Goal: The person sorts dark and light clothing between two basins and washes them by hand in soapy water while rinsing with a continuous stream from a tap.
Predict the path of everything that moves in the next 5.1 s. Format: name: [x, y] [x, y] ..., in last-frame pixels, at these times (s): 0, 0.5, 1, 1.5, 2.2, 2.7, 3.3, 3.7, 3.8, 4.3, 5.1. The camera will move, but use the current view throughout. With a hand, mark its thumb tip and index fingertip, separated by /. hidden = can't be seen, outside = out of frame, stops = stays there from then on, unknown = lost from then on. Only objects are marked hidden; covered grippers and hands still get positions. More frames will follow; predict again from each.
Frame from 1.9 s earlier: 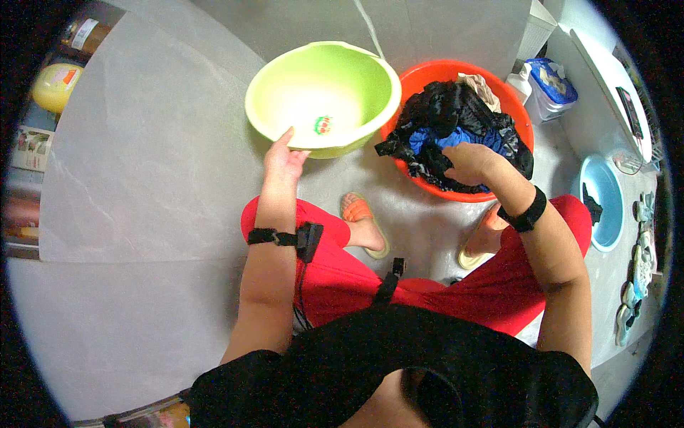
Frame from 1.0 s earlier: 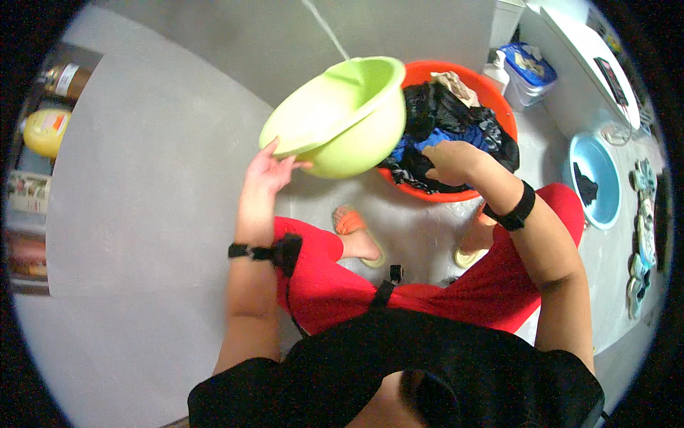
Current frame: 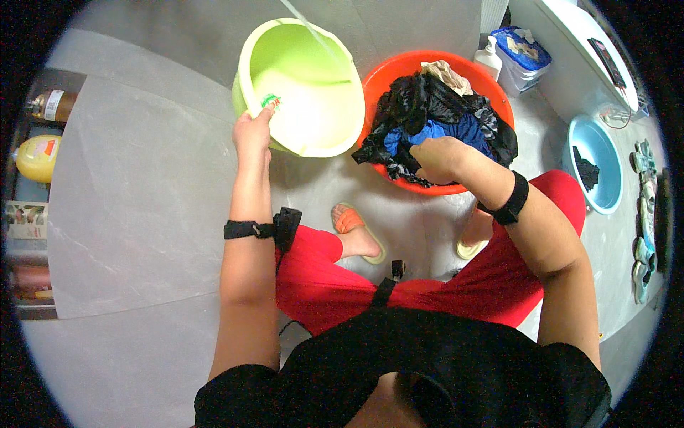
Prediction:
light green plastic basin: [299, 89] [296, 96] [273, 132] [265, 126] [305, 145] [315, 147] stops
left hand: [271, 106]/[269, 110] [267, 106]/[267, 112] [252, 135]/[242, 142] [268, 140]/[256, 141] [288, 168]/[295, 170] [341, 157]/[323, 157] [433, 193]/[425, 191] [421, 187]/[413, 184] [417, 186]/[410, 182] [412, 191]/[408, 188] [380, 155]/[377, 154]
right hand: [422, 176]/[426, 162] [426, 171]/[427, 166] [428, 171]/[429, 167] [426, 178]/[429, 168] [430, 187]/[433, 173] [437, 194]/[437, 178] [447, 199]/[445, 191] [439, 197]/[442, 195] [434, 196]/[437, 195] [429, 205]/[429, 201] [428, 197]/[426, 191]

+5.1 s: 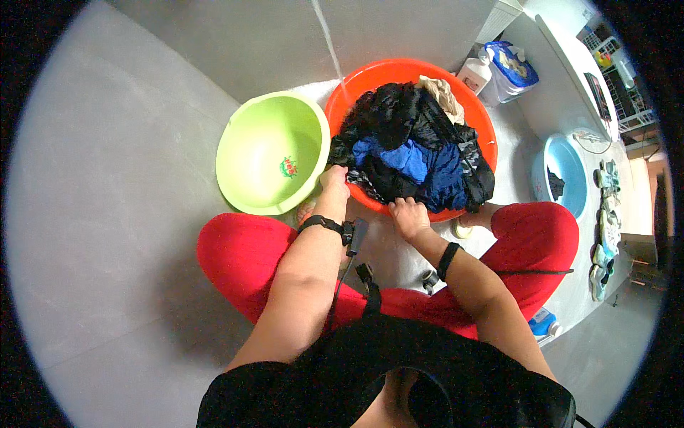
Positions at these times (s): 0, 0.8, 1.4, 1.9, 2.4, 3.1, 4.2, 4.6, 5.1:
beige garment: [442, 97] [442, 97] [436, 87] [435, 103] [439, 122] [449, 124] [410, 102] [403, 71] [408, 97]
left hand: [343, 165]/[339, 163] [337, 132]/[340, 131] [371, 145]/[358, 134] [373, 157]/[360, 148] [373, 167]/[360, 162] [411, 161]/[386, 136] [432, 177]/[424, 139] [433, 172]/[423, 139] [436, 177]/[427, 141]
right hand: [397, 215]/[394, 209] [393, 212]/[391, 207] [422, 118]/[440, 94] [418, 127]/[432, 105] [405, 155]/[416, 133] [454, 98]/[460, 91] [394, 108]/[397, 106] [406, 78]/[398, 61] [389, 111]/[385, 106]

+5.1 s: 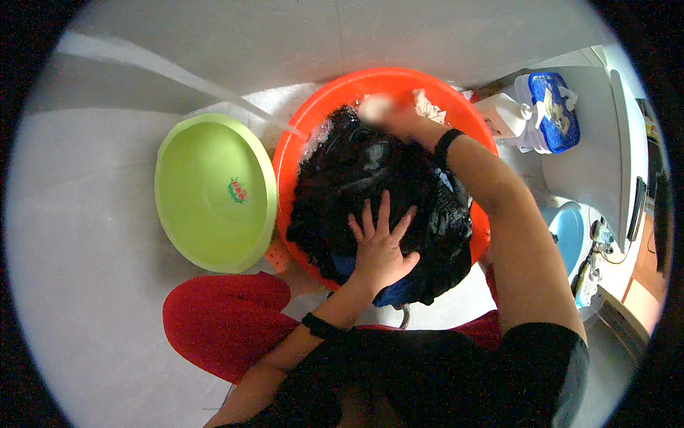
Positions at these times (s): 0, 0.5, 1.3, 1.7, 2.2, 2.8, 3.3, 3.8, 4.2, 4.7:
beige garment: [404, 108] [413, 108] [414, 108] [400, 218] [424, 170] [412, 115] [417, 112] [429, 192] [423, 182] [412, 183]
left hand: [414, 255]/[414, 210] [413, 247]/[411, 201] [420, 223]/[403, 176] [361, 153]/[407, 156] [392, 174]/[393, 159] [408, 221]/[393, 191] [412, 201]/[394, 174] [411, 213]/[405, 186] [411, 223]/[403, 199] [411, 226]/[400, 201]
right hand: [376, 121]/[371, 110] [418, 113]/[412, 90] [431, 108]/[426, 100] [373, 273]/[384, 247] [437, 118]/[451, 119] [399, 128]/[403, 125] [443, 98]/[431, 99] [460, 159]/[455, 149] [426, 136]/[424, 137] [429, 142]/[423, 147]

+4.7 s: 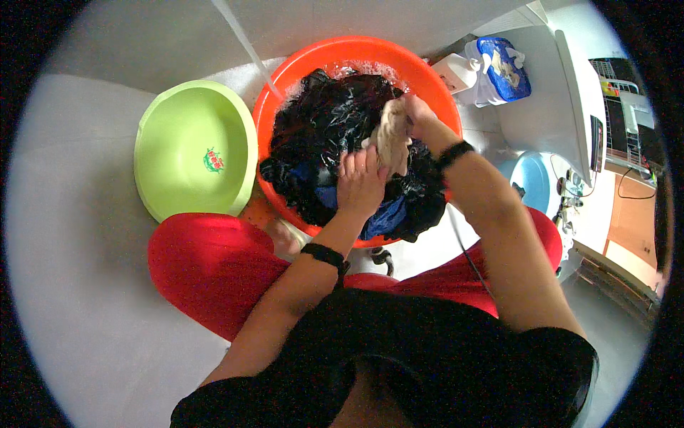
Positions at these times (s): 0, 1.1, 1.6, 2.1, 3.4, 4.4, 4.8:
beige garment: [392, 136] [395, 148] [413, 124] [385, 81] [368, 76] [378, 125] [395, 161]
left hand: [393, 170]/[383, 147] [389, 175]/[382, 152] [397, 179]/[373, 143] [398, 189]/[385, 153] [402, 190]/[390, 155] [379, 109]/[395, 116] [382, 133]/[394, 138]
right hand: [406, 104]/[401, 108] [398, 157]/[396, 144] [407, 87]/[411, 74] [351, 83]/[351, 83] [365, 72]/[366, 70] [378, 143]/[385, 122] [392, 113]/[383, 128]

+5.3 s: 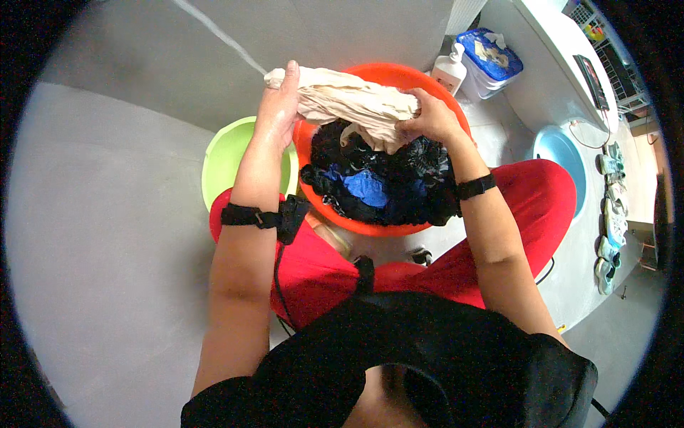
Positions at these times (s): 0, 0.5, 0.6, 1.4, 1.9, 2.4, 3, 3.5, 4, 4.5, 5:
beige garment: [353, 104] [387, 61] [388, 83] [387, 81] [375, 94] [375, 91] [375, 88] [381, 85] [364, 49] [347, 82] [378, 96]
left hand: [298, 67]/[308, 75] [319, 75]/[307, 68] [329, 88]/[317, 79] [339, 121]/[328, 108] [338, 123]/[326, 109] [337, 132]/[328, 118] [344, 131]/[336, 117] [344, 128]/[334, 116] [390, 106]/[334, 67] [357, 84]/[345, 63] [379, 128]/[366, 87]
right hand: [401, 120]/[407, 95] [391, 36]/[400, 21] [381, 69]/[385, 56] [386, 85]/[384, 69] [393, 111]/[379, 102] [390, 116]/[386, 104] [404, 103]/[384, 94] [405, 111]/[393, 103] [394, 34]/[382, 19] [402, 73]/[378, 88] [397, 71]/[390, 64]

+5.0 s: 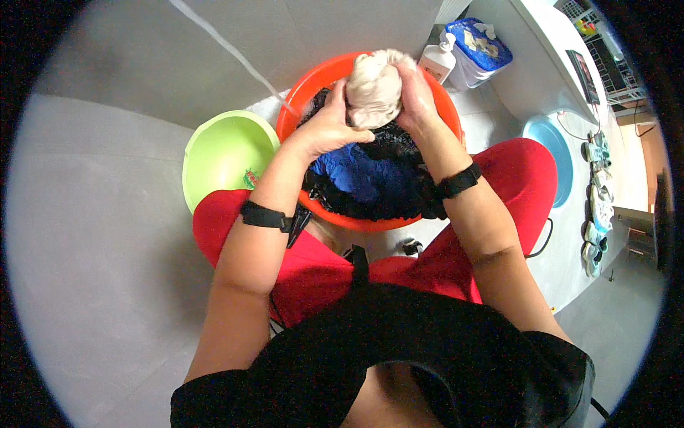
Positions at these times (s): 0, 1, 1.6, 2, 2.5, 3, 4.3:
beige garment: [375, 89] [353, 108] [350, 101] [361, 101] [290, 148] [246, 183] [246, 183]
black garment: [383, 142] [383, 142] [383, 142] [383, 142] [383, 142] [383, 142] [375, 48]
left hand: [374, 122]/[360, 78] [362, 88]/[351, 91] [340, 72]/[347, 70] [377, 94]/[366, 89] [368, 107]/[357, 103] [265, 135]/[239, 110] [347, 77]/[352, 55]
right hand: [392, 62]/[385, 55] [368, 81]/[347, 84] [363, 72]/[360, 71] [369, 89]/[354, 86] [357, 102]/[336, 99] [351, 185]/[346, 148] outside

